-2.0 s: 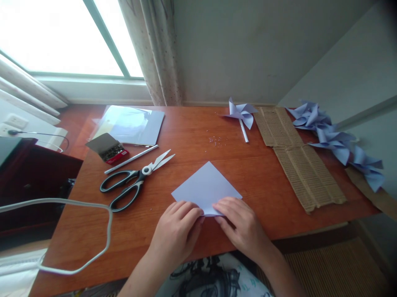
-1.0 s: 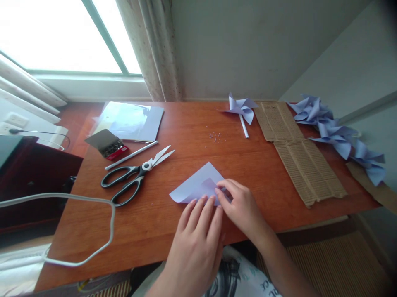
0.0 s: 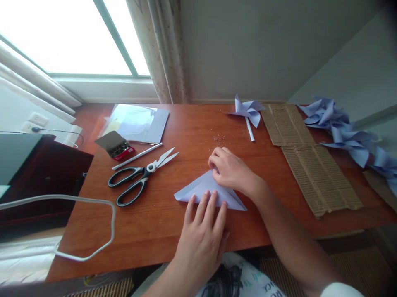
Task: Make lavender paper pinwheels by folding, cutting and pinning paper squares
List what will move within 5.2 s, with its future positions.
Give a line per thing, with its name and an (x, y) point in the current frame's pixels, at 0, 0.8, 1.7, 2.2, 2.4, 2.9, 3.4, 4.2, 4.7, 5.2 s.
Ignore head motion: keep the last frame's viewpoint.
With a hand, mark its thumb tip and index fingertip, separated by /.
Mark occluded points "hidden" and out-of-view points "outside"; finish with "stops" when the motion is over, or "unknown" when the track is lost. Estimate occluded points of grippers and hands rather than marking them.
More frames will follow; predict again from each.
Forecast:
left hand: (228, 232)/(228, 204) (227, 227)/(228, 200) (230, 225)/(228, 197) (232, 225)/(228, 197) (232, 224)/(228, 197) (232, 223)/(228, 196) (231, 221)/(229, 195) (208, 183)/(208, 184) stops
right hand: (217, 168)/(212, 170) (222, 164)/(213, 155) (222, 168)/(215, 152) (223, 166)/(214, 158) (223, 167)/(215, 167) (223, 173)/(215, 170) (213, 172)/(210, 174) (212, 176)/(210, 178) stops

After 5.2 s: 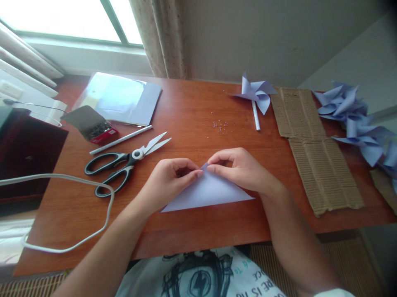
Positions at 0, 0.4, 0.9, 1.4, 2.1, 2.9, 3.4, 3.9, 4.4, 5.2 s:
lavender paper square: (207, 190) (207, 189) (206, 189) (205, 177) stops
left hand: (203, 173)/(202, 178) (203, 173)/(202, 178) (203, 175)/(200, 181) (221, 206)/(221, 189) (226, 215)/(220, 185) (232, 207)/(220, 176) unknown
right hand: (208, 169)/(205, 171) (209, 169)/(205, 172) (209, 168)/(206, 171) (209, 158)/(207, 162) (208, 155)/(207, 159) (209, 157)/(208, 160) (212, 159)/(209, 160) (211, 158)/(209, 159) (209, 155)/(209, 159) (208, 154)/(208, 158)

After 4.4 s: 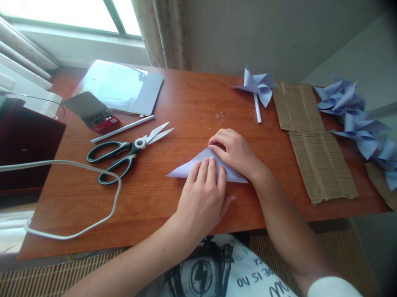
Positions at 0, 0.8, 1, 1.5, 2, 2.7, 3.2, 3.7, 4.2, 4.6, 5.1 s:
left hand: (231, 193)/(222, 167) (230, 193)/(221, 167) (230, 193)/(221, 166) (230, 193)/(222, 167) (230, 194)/(222, 167) (232, 213)/(218, 175) (240, 234)/(234, 181) (239, 226)/(223, 176) (239, 226)/(224, 177) (238, 231)/(225, 178) (185, 234)/(172, 185)
right hand: (210, 146)/(211, 150) (210, 145)/(210, 149) (210, 144)/(209, 149) (210, 145)/(210, 149) (211, 145)/(212, 148) (211, 145)/(212, 148) (213, 145)/(212, 148) (228, 166)/(224, 151) (254, 185)/(245, 171) (232, 181)/(227, 181) (232, 181)/(227, 181)

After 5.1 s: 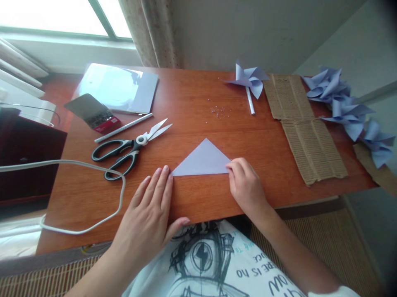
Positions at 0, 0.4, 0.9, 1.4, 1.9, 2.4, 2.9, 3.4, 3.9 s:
left hand: (190, 220)/(174, 176) (197, 209)/(190, 178) (215, 210)/(208, 177) (213, 211)/(208, 178) (212, 209)/(208, 177) (161, 208)/(151, 181) (173, 188)/(160, 165) (224, 149)/(207, 129) (218, 136)/(214, 117)
right hand: (231, 170)/(225, 170) (235, 170)/(231, 169) (234, 173)/(231, 160) (225, 129)/(216, 126) (224, 117)/(220, 117) (210, 134)/(207, 138) (214, 131)/(210, 135) (222, 125)/(217, 128) (227, 122)/(222, 124)

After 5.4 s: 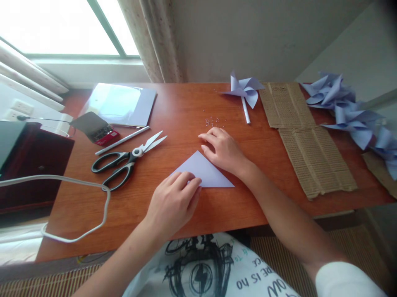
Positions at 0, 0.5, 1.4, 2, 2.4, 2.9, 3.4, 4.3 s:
lavender paper square: (200, 171) (197, 171) (184, 173) (194, 168) (200, 180) (196, 177) (194, 177) (190, 172)
left hand: (197, 188)/(201, 185) (197, 194)/(200, 190) (171, 167)/(164, 154) (189, 190)/(194, 174) (192, 209)/(196, 186) (181, 196)/(189, 193) (174, 191)/(179, 183) (212, 211)/(204, 179)
right hand: (205, 145)/(199, 140) (201, 154)/(200, 154) (188, 181)/(177, 168) (198, 176)/(193, 165) (212, 194)/(206, 180) (221, 221)/(207, 186) (217, 178)/(213, 170) (202, 156)/(196, 152)

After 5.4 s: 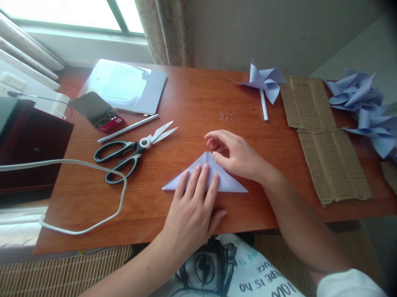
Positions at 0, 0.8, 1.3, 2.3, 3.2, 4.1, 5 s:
lavender paper square: (206, 172) (207, 174) (212, 176) (212, 171) (214, 173) (214, 173) (220, 166)
left hand: (224, 209)/(218, 176) (223, 208)/(219, 177) (205, 162)/(203, 151) (215, 157)/(210, 158) (215, 158)/(211, 159) (215, 159)/(211, 160) (213, 170)/(215, 154)
right hand: (216, 154)/(204, 142) (211, 162)/(205, 147) (216, 159)/(204, 140) (213, 153)/(213, 153) (213, 152)/(214, 153) (215, 153)/(215, 153) (217, 145)/(217, 147)

